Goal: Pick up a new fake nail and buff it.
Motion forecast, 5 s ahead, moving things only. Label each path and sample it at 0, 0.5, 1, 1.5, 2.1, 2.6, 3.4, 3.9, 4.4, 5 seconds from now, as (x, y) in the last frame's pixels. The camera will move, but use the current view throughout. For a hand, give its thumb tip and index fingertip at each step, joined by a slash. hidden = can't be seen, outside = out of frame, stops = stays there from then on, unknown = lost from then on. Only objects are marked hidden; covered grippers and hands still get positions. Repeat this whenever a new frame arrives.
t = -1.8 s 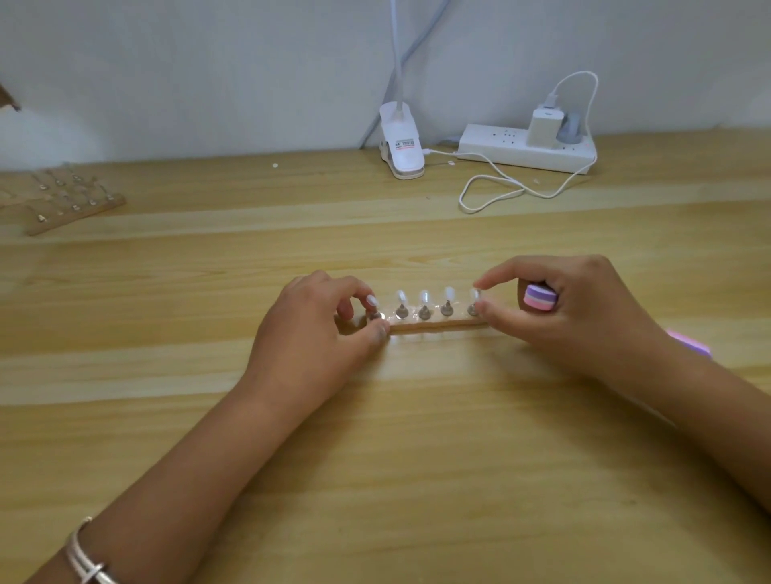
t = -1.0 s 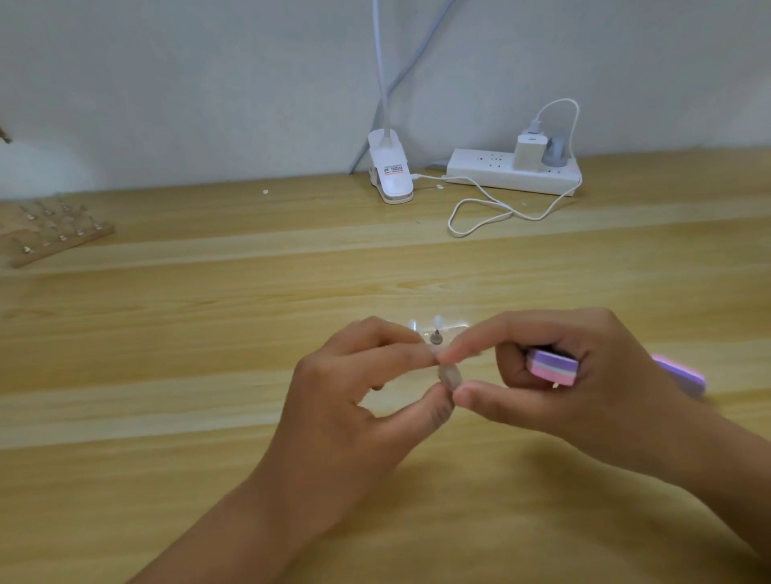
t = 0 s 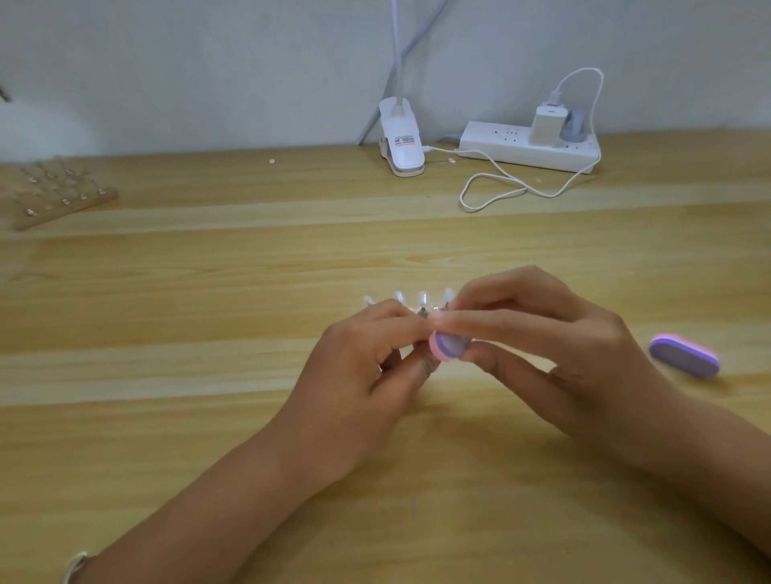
pink and purple nail buffer: (449, 344) (446, 347) (470, 305) (440, 354) (488, 301) (502, 311) (526, 345) (527, 304) (458, 335) (460, 335)
left hand: (443, 347)/(462, 347) (443, 345)/(461, 350) (444, 339)/(461, 350) (443, 342)/(462, 348) (440, 331)/(461, 342) (440, 337)/(461, 358) (456, 349)/(471, 366) (444, 347)/(468, 361) (442, 336)/(460, 369) (442, 335)/(454, 365)
right hand: (468, 335)/(440, 307) (470, 332)/(441, 307) (489, 304)/(468, 277) (466, 333)/(442, 308) (492, 308)/(486, 282) (505, 324)/(486, 308) (464, 341)/(469, 326) (525, 324)/(481, 283) (477, 329)/(450, 296) (476, 325)/(454, 298)

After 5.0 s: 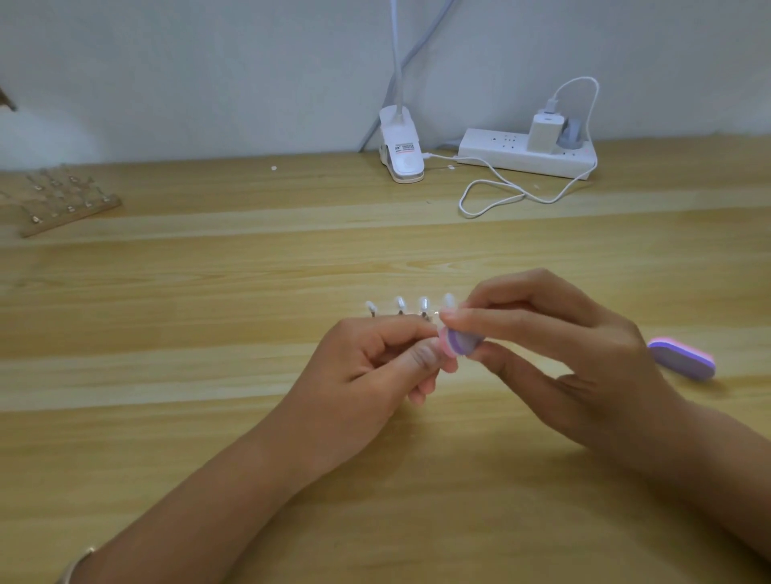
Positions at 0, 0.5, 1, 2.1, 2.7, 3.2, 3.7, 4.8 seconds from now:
pink and purple nail buffer: (460, 340) (453, 349) (445, 354) (437, 361) (443, 358) (446, 353) (450, 346) (455, 337)
left hand: (443, 339)/(455, 369) (451, 340)/(459, 371) (457, 347)/(465, 355) (451, 343)/(455, 365) (454, 345)/(451, 374) (444, 342)/(459, 375) (441, 336)/(458, 367) (443, 346)/(467, 357)
right hand: (476, 330)/(454, 304) (475, 335)/(453, 303) (471, 340)/(443, 311) (459, 345)/(440, 315) (464, 343)/(443, 315) (469, 336)/(443, 311) (467, 333)/(450, 306) (476, 327)/(449, 305)

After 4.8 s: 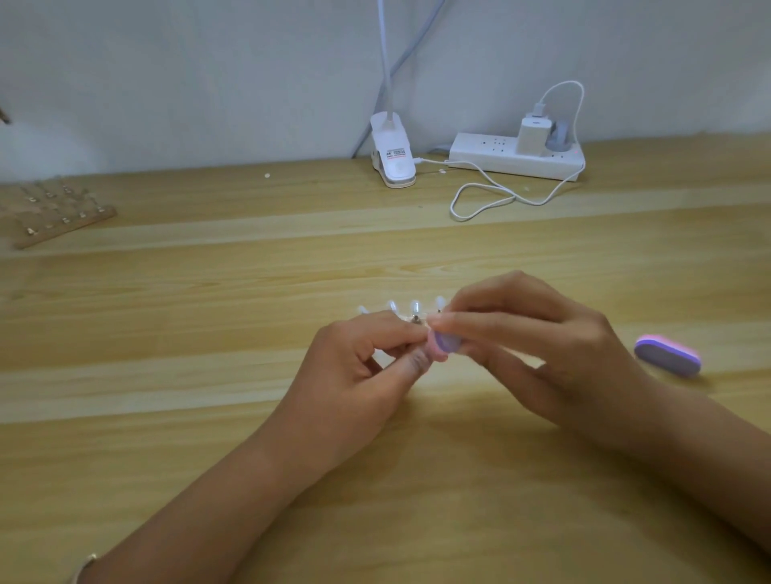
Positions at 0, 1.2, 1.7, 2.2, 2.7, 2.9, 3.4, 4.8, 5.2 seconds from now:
pink and purple nail buffer: (445, 340) (444, 342) (448, 333) (437, 360) (439, 351) (455, 330) (432, 370) (509, 315) hidden
left hand: (433, 348)/(456, 359) (435, 350)/(446, 366) (440, 348)/(447, 367) (429, 346)/(448, 376) (429, 345)/(450, 365) (431, 345)/(451, 364) (440, 352)/(457, 372) (423, 333)/(445, 342) (434, 351)/(462, 349)
right hand: (465, 329)/(438, 308) (460, 334)/(438, 310) (466, 331)/(443, 302) (456, 343)/(434, 319) (459, 336)/(436, 311) (472, 325)/(451, 296) (453, 354)/(422, 334) (493, 318)/(489, 300) (451, 348)/(438, 327)

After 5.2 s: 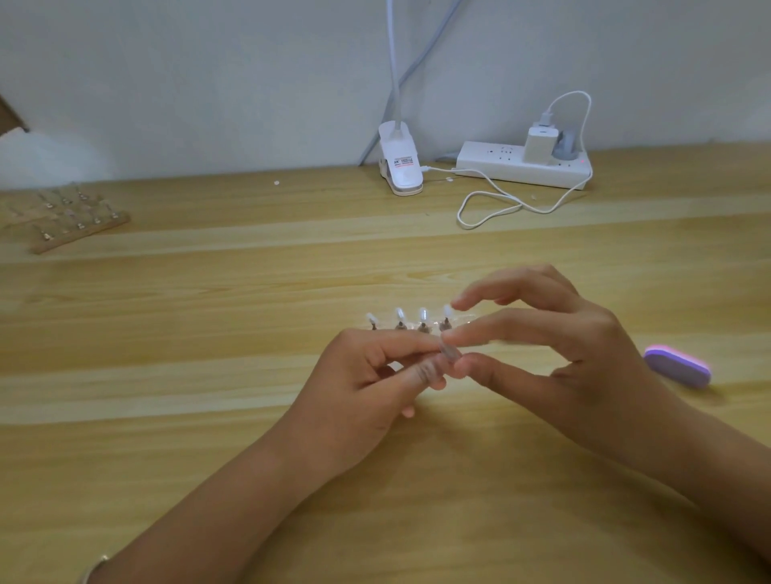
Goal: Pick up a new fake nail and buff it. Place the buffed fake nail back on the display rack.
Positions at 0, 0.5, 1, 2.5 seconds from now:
translucent fake nail on metal peg: (449, 350) (458, 364) (479, 307) hidden
wooden display rack with fake nails: (424, 335) (424, 335) (424, 335) outside
left hand: (442, 359)/(470, 357) (459, 367)/(472, 363) (405, 330)/(401, 303) (680, 224)/(675, 231)
right hand: (460, 356)/(446, 335) (463, 374)/(457, 355) (476, 320)/(480, 289) outside

